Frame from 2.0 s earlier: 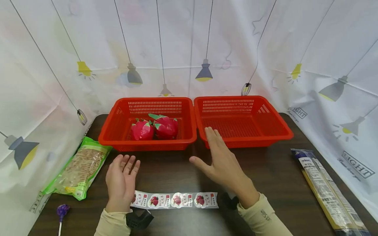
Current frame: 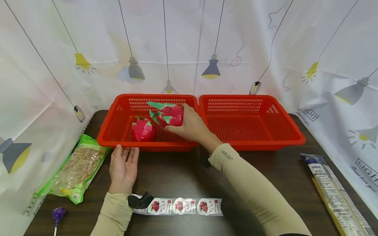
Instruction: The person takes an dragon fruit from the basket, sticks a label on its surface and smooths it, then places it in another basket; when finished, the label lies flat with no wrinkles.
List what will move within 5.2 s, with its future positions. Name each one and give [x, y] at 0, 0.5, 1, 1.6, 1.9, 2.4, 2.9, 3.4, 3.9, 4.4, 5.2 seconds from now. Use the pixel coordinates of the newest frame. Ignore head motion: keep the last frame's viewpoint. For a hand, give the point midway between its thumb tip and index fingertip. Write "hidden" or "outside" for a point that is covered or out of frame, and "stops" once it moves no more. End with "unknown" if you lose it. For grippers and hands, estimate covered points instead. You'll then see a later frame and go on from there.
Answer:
pink dragon fruit with green leaves: [171, 115] [220, 169] [237, 179] stops
roll strip of fruit labels: [169, 206] [169, 206] [169, 206] [169, 206] [160, 206] [160, 205] [144, 205] [142, 204] [170, 213] [172, 213] [138, 201]
white dragon fruit sticker label: [209, 206] [209, 206] [209, 206] [209, 206] [209, 206] [211, 207] [206, 197] [207, 199] [201, 210] [200, 212] [218, 211]
white dragon fruit sticker label: [184, 206] [184, 206] [184, 206] [184, 206] hidden hidden hidden hidden [176, 211] [176, 212] hidden
right hand: [180, 119] [227, 166] [244, 176] [245, 174] [245, 174] [245, 174] [238, 173] [209, 192] [204, 202] [204, 208] [222, 202]

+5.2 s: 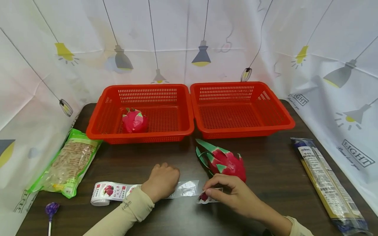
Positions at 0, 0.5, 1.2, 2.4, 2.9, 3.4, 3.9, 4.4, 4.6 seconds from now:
pink dragon fruit with green leaves: [226, 165] [226, 165] [230, 170] [232, 172] [231, 172] [231, 171] [230, 172] [243, 179] [257, 155]
roll strip of fruit labels: [131, 192] [142, 191] stops
white dragon fruit sticker label: [209, 197] [226, 186] [235, 161] [230, 160] [233, 164] [233, 164] [232, 166] [244, 174] [258, 150]
left hand: [180, 179] [220, 176] [234, 156] [240, 150] [239, 171] [239, 170] [239, 172] [253, 178] [265, 155]
right hand: [212, 188] [231, 176] [244, 163] [245, 160] [247, 160] [303, 127] [293, 122] stops

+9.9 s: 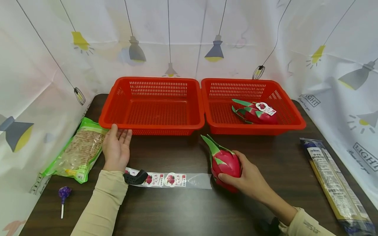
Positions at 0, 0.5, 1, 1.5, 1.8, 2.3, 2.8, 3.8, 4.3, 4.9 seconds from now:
pink dragon fruit with green leaves: [226, 167] [226, 165] [227, 163] [224, 160] [225, 157] stops
roll strip of fruit labels: [160, 180] [160, 180] [160, 178] [153, 172] [156, 175] [149, 181] [144, 194] [144, 181] stops
white dragon fruit sticker label: [175, 180] [175, 180] [175, 180] [165, 170] [170, 173] [165, 181] [160, 192] [180, 191] [195, 187] [221, 172]
left hand: [125, 123] [171, 164] [167, 178] [161, 174] [165, 177] [164, 178] [161, 181] [156, 172] [161, 166] [223, 167]
right hand: [231, 161] [232, 158] [232, 157] [228, 155] [194, 158] [168, 174] [163, 185] [181, 184] [198, 177] [231, 173]

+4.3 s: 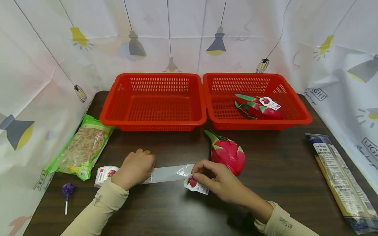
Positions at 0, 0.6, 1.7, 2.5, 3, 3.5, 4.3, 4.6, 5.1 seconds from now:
pink dragon fruit with green leaves: [227, 155] [227, 155] [230, 159] [230, 158] [232, 160] [233, 159] [237, 166] [258, 152] [248, 90]
white dragon fruit sticker label: [197, 185] [224, 170] [231, 151] [232, 151] [236, 155] [236, 156] [239, 162] [259, 151] [261, 89]
left hand: [163, 164] [225, 165] [231, 142] [237, 140] [244, 161] [244, 161] [249, 166] [269, 153] [263, 99]
right hand: [200, 175] [233, 171] [245, 153] [248, 152] [249, 152] [313, 128] [312, 118] stops

